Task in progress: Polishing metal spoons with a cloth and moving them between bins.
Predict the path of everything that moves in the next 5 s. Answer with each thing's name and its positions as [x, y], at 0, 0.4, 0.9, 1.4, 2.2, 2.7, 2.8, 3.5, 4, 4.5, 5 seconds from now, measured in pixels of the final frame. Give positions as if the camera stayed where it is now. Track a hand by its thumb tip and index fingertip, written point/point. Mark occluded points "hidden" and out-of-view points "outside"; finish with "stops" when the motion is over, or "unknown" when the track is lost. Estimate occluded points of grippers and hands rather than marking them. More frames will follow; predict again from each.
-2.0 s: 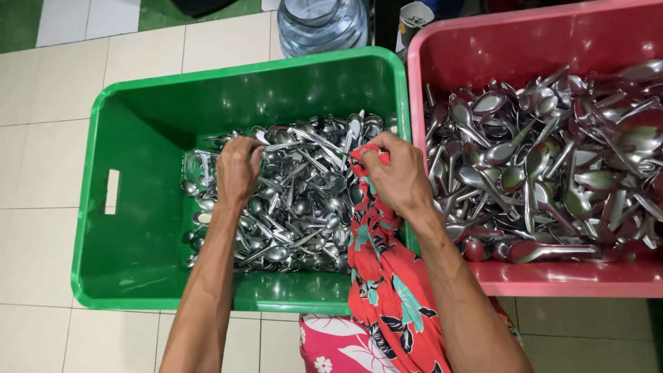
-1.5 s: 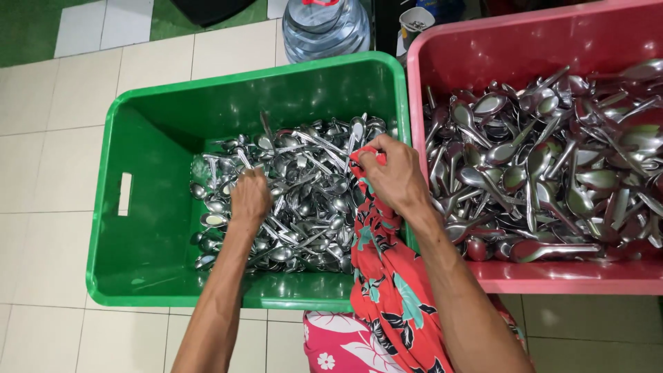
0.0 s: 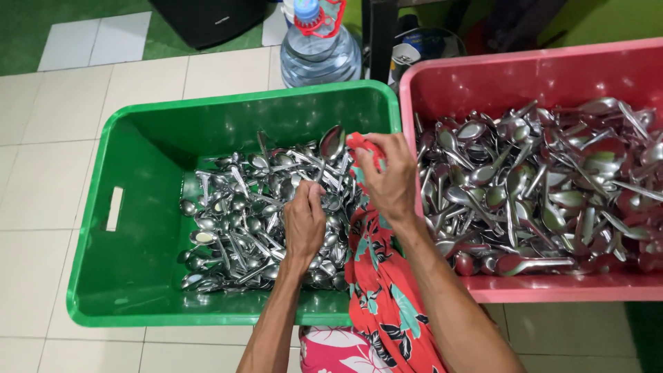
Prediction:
red floral cloth: [385, 264] [387, 277] [381, 276] [380, 274] [377, 270] [377, 259] [375, 260] [377, 273] [378, 262] [389, 248] [375, 263]
metal spoon: [325, 161] [335, 169] [340, 175] [342, 175] [341, 175] [333, 164] [340, 167] [349, 177] [324, 161] [308, 156] [323, 153]
left hand: [314, 186]/[322, 195] [326, 192]/[335, 201] [334, 197]/[340, 205] [334, 194]/[339, 204] [330, 194]/[339, 205] [319, 189]/[332, 194] [329, 192]/[338, 196] [332, 200]/[340, 201] [311, 188]/[320, 192] [303, 187]/[316, 188] [314, 189]/[322, 194]
right hand: [362, 148]/[365, 137] [348, 162]/[343, 158] [358, 156]/[353, 142] [352, 169]/[345, 159] [371, 148]/[370, 140] [379, 140]/[379, 119] [366, 144]/[365, 120] [368, 143]/[358, 142] [396, 137]/[396, 136] [425, 151]/[415, 151] [356, 165]/[346, 171]

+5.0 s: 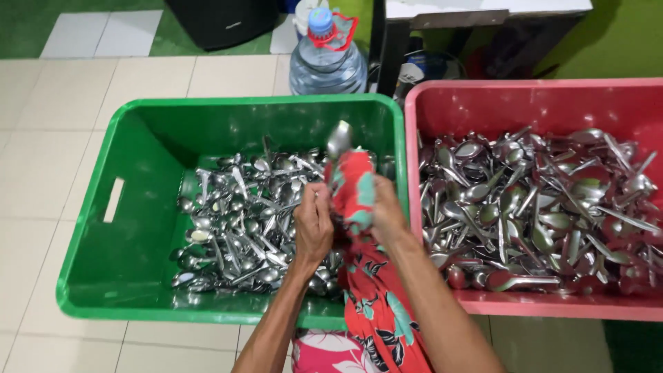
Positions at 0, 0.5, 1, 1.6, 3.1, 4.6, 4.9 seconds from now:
metal spoon: [335, 157] [368, 160] [369, 158] [318, 173] [343, 198] [311, 151] [370, 163]
left hand: [324, 191]/[331, 197] [356, 215]/[364, 216] [333, 185]/[358, 159] [298, 133]/[320, 136] [321, 222]/[324, 221] [317, 174]/[332, 182] [351, 202]/[364, 223]
right hand: [364, 173]/[353, 178] [373, 170]/[372, 184] [376, 173]/[375, 187] [334, 205]/[335, 220] [372, 166]/[365, 166] [385, 175]/[379, 198] [364, 176]/[357, 182]

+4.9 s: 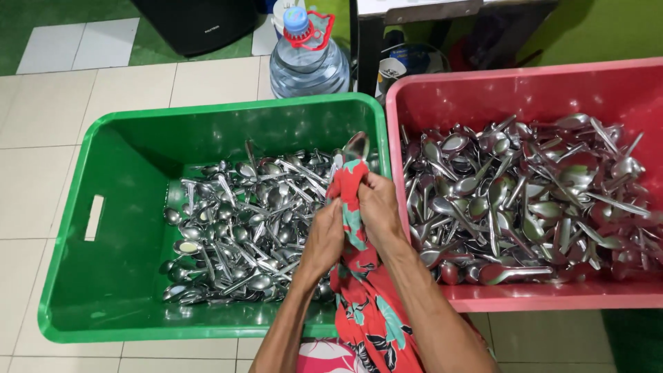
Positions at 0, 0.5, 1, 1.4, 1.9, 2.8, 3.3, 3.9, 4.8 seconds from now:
red floral cloth: [365, 274] [363, 277] [364, 280] [358, 287] [355, 288] [360, 283] [365, 284] [367, 270] [368, 272]
metal spoon: [351, 164] [338, 201] [343, 210] [333, 172] [302, 178] [270, 170] [340, 199] [323, 199] [326, 201]
left hand: [335, 204]/[350, 224] [330, 222]/[333, 245] [339, 230]/[339, 254] [334, 218]/[343, 234] [297, 170]/[317, 166] [230, 146]/[257, 144] [350, 195]/[340, 180] [303, 209]/[325, 221] [308, 222]/[328, 246]
right hand: [346, 177]/[340, 184] [350, 179]/[353, 185] [357, 167]/[345, 177] [344, 191]/[331, 201] [317, 207]/[323, 227] [349, 191]/[331, 196] [355, 168]/[346, 170] [372, 167]/[359, 154] [395, 151]/[369, 169]

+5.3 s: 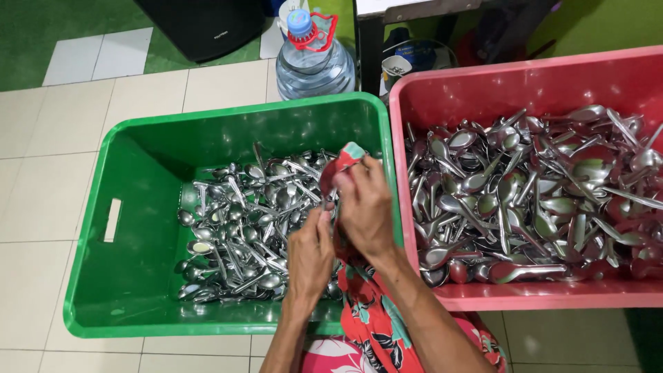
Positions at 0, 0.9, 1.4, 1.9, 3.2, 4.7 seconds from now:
red floral cloth: [367, 290] [369, 293] [361, 289] [367, 286] [360, 260] [359, 224]
metal spoon: [331, 199] [320, 185] [331, 173] [269, 186] [529, 213] [529, 213]
left hand: [321, 213]/[336, 212] [296, 161]/[319, 152] [324, 168]/[319, 157] [274, 188]/[267, 180] [264, 171]/[266, 170] [254, 169]/[245, 166]
right hand: [339, 174]/[339, 163] [327, 204]/[337, 223] [338, 194]/[332, 186] [329, 203]/[333, 201] [363, 155]/[364, 165] [363, 157]/[365, 177]

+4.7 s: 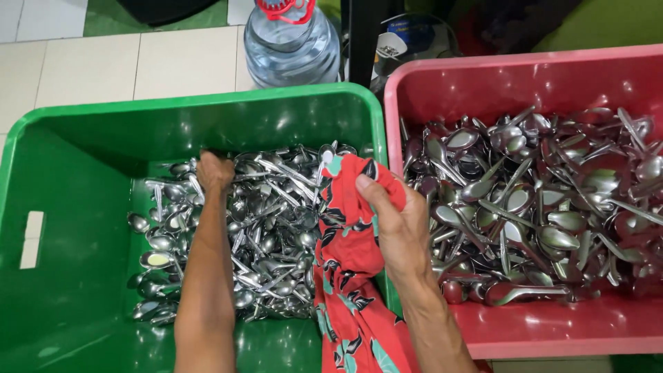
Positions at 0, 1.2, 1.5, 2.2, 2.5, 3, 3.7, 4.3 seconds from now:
red floral cloth: [352, 264] [356, 316] [366, 305] [357, 321] [351, 328] [357, 329] [359, 325] [363, 314]
metal spoon: hidden [213, 225] [244, 190] [311, 191] [315, 194] [315, 200] [314, 193] [325, 198]
left hand: [225, 163]/[215, 159] [218, 232]/[216, 228] [243, 217]/[243, 209] [301, 214]/[306, 225] [302, 213]/[311, 227] [312, 220]/[315, 231] [307, 218]/[312, 228] [310, 219]/[319, 238]
right hand: [358, 180]/[361, 204] [348, 186]/[358, 185] [372, 175]/[364, 155] [317, 199]/[310, 186] [324, 191]/[318, 180] [318, 203]/[310, 190] [320, 201]/[316, 186] [354, 173]/[349, 167]

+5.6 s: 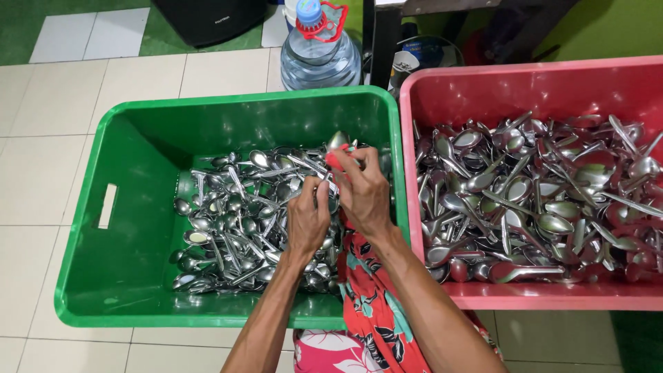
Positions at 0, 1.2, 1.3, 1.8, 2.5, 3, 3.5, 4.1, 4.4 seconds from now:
red floral cloth: [369, 285] [367, 281] [370, 280] [374, 279] [371, 278] [374, 272] [372, 288] [374, 279] [381, 280]
metal spoon: [331, 161] [332, 169] [341, 161] [350, 169] [324, 183] [321, 189] [344, 204] [364, 204] [365, 214]
left hand: [322, 181]/[328, 191] [320, 189]/[321, 187] [336, 197]/[333, 182] [341, 208]/[347, 213] [306, 140]/[325, 140] [300, 133]/[333, 134] [325, 140]/[355, 132] [353, 154]/[373, 148] [357, 158]/[379, 167]
right hand: [336, 168]/[331, 152] [320, 175]/[333, 167] [335, 173]/[343, 170] [345, 157]/[344, 154] [320, 197]/[326, 203] [362, 161]/[355, 150] [339, 181]/[338, 169] [363, 160]/[360, 151] [369, 152]/[369, 143]

